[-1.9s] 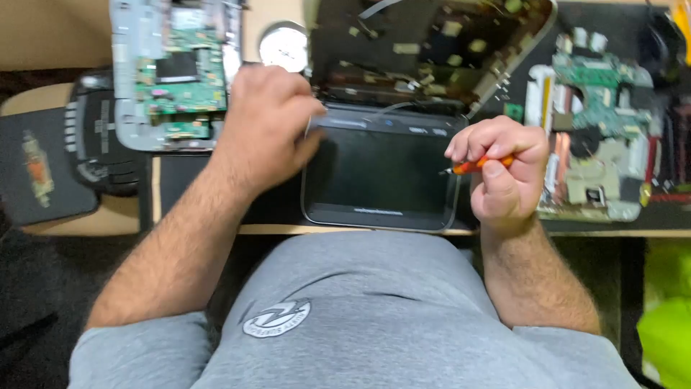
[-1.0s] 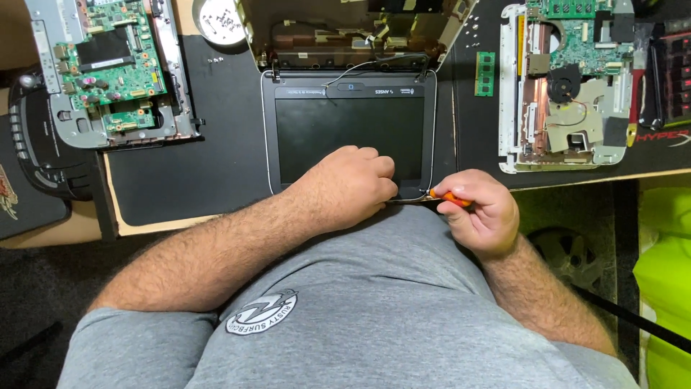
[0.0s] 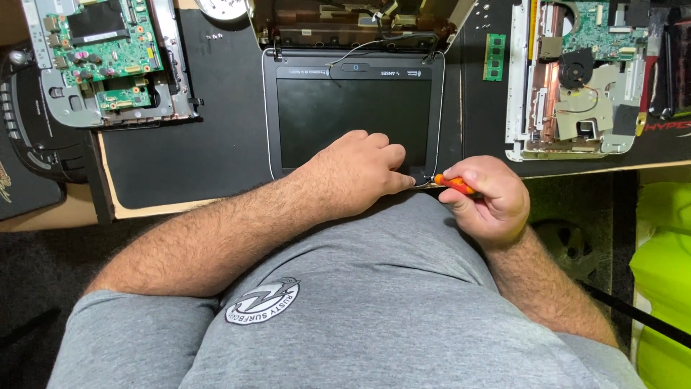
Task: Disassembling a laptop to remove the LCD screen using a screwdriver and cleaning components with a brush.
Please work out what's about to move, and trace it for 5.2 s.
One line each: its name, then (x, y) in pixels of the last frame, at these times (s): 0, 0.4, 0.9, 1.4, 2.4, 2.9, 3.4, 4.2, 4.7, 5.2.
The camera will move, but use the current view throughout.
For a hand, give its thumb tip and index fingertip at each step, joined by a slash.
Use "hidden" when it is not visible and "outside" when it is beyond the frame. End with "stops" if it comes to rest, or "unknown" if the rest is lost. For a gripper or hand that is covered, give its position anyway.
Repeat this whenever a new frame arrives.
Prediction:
left hand: (385, 182)/(405, 184) (385, 181)/(408, 185) (384, 180)/(414, 184) (386, 181)/(417, 184) (389, 181)/(411, 183) (420, 197)/(440, 168) (447, 197)/(445, 181) (454, 195)/(447, 178) (452, 198)/(452, 177) (449, 199)/(447, 173)
right hand: (438, 194)/(458, 180) (443, 191)/(462, 174) (439, 199)/(454, 181) (436, 193)/(446, 177) (437, 192)/(453, 189) (448, 195)/(449, 177) (446, 205)/(453, 183) (458, 190)/(453, 184) (450, 195)/(452, 181) (452, 192)/(457, 182)

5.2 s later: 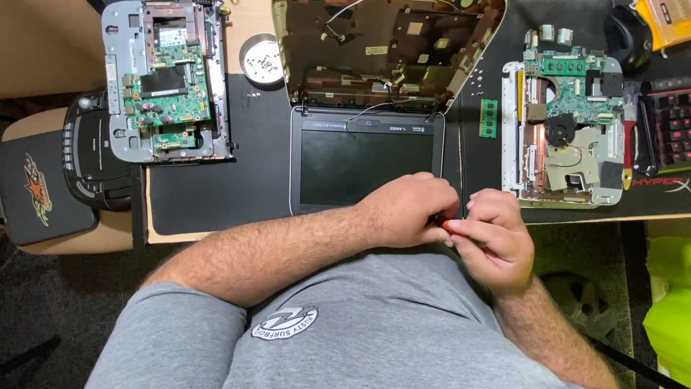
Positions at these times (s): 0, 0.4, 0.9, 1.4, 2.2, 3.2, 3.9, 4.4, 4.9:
orange-handled screwdriver: (447, 224) (449, 223) (450, 223) (451, 220) (462, 220) (443, 214) (433, 226) hidden hidden
left hand: (448, 240)/(446, 217) (446, 234)/(446, 217) (443, 234)/(443, 215) (439, 233)/(440, 217) (418, 223)/(427, 202) (417, 210)/(421, 210) (403, 222)/(401, 225) (240, 94)/(238, 104) (256, 95)/(255, 101)
right hand: (449, 233)/(453, 224) (439, 242)/(451, 224) (439, 241)/(450, 217) (438, 239)/(446, 224) (459, 225)/(475, 221) (416, 213)/(425, 208) (402, 230)/(406, 226) (404, 215)/(410, 218) (402, 217)/(407, 219)

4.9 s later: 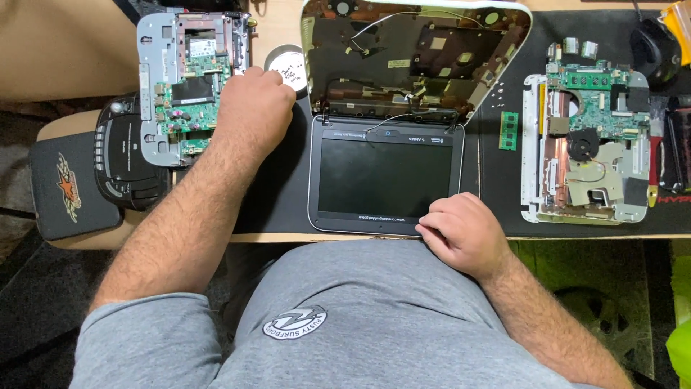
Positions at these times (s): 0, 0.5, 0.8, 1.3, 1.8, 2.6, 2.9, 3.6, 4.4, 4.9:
dark gray screen bezel: (385, 176) (385, 176) (385, 176) (382, 177) (381, 180) (381, 181) (380, 178) (379, 179) (378, 179) (370, 184)
left hand: (280, 102)/(278, 108) (282, 121)/(273, 122) (340, 223)/(347, 211) (337, 221)/(343, 218) (340, 229)/(347, 211) (338, 229)/(344, 215) (349, 228)/(351, 214) (315, 160)/(304, 146) (315, 162)/(305, 150) (306, 132)/(314, 132)
right hand: (419, 226)/(424, 228) (427, 224)/(429, 213) (428, 239)/(428, 219) (425, 239)/(425, 218) (421, 240)/(427, 224) (423, 248)/(430, 218) (411, 230)/(417, 194) (419, 219)/(428, 224) (366, 208)/(362, 149) (368, 210)/(365, 149)

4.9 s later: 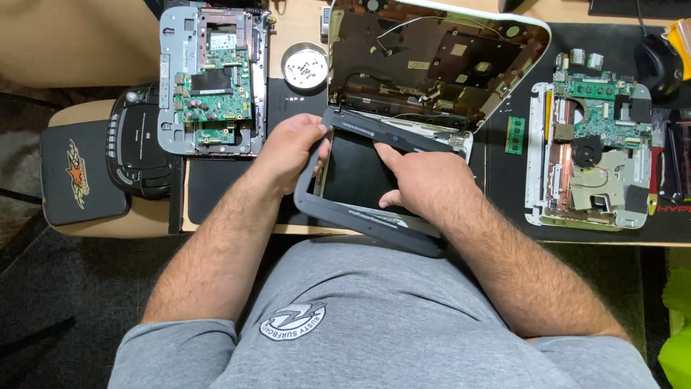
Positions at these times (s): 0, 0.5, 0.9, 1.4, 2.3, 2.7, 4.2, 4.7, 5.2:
orange-handled screwdriver: hidden (481, 169) (481, 186) (486, 187) (478, 202) (476, 207) (471, 210) (479, 200) (484, 179)
dark gray screen bezel: (383, 182) (387, 197) (384, 202) (377, 209) (356, 205) (233, 91) (212, 85) stops
left hand: (322, 129)/(330, 129) (314, 152)/(324, 150) (301, 167)/(310, 162) (275, 161)/(281, 140) (247, 178)/(247, 165) (113, 151)/(89, 130) (181, 149)/(151, 134) (219, 166)/(189, 135) (336, 190)/(325, 142)
right hand: (380, 207)/(379, 148) (443, 181)/(457, 140) (458, 190)/(467, 137) (459, 187)/(464, 133) (451, 202)/(442, 183) (449, 206)/(442, 190) (445, 214)/(439, 193) (459, 210)/(463, 182) (471, 181)/(483, 167)

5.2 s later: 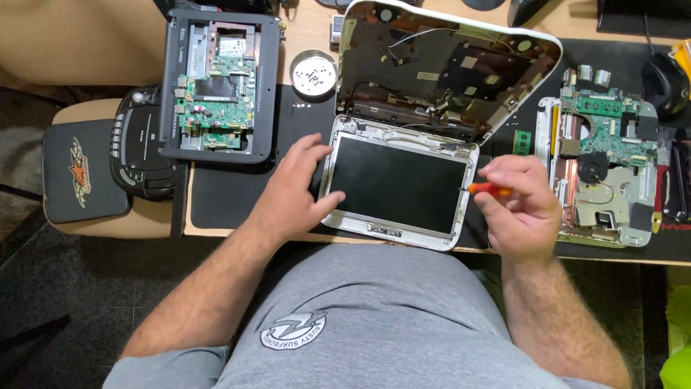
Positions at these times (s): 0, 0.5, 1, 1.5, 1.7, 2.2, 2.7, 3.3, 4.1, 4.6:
orange-handled screwdriver: (488, 189) (562, 157) (444, 161) (366, 126) (365, 128) (361, 130) (352, 135) (350, 133) (348, 133) (353, 130)
white laptop shell with LCD screen: (403, 155) (408, 153) (418, 154) (415, 150) stops
left hand: (339, 196)/(330, 148) (338, 159)/(343, 127) (349, 150)/(349, 131) (349, 143)/(353, 139) (348, 142)/(352, 139) (349, 144)/(353, 139) (357, 144)/(362, 140) (359, 143)/(352, 139) (354, 140)/(348, 141) (356, 137)/(352, 141)
right hand: (475, 191)/(488, 177) (572, 149)/(594, 138) (431, 172)/(446, 149) (357, 133)/(362, 114) (355, 134)/(361, 115) (353, 138)/(357, 119) (353, 138)/(341, 121) (344, 141)/(339, 122) (350, 137)/(338, 121) (352, 133)/(339, 117)

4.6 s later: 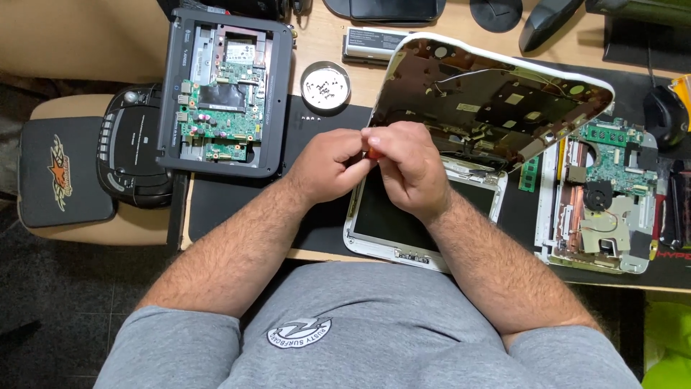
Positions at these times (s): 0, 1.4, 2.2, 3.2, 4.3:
left hand: (372, 157)/(367, 160) (377, 161)/(383, 148) (350, 168)/(354, 155) (366, 162)/(362, 159) (361, 171)/(362, 153)
right hand: (372, 155)/(360, 138) (376, 158)/(371, 138) (377, 156)/(380, 141) (373, 163)/(374, 150) (373, 157)/(371, 142)

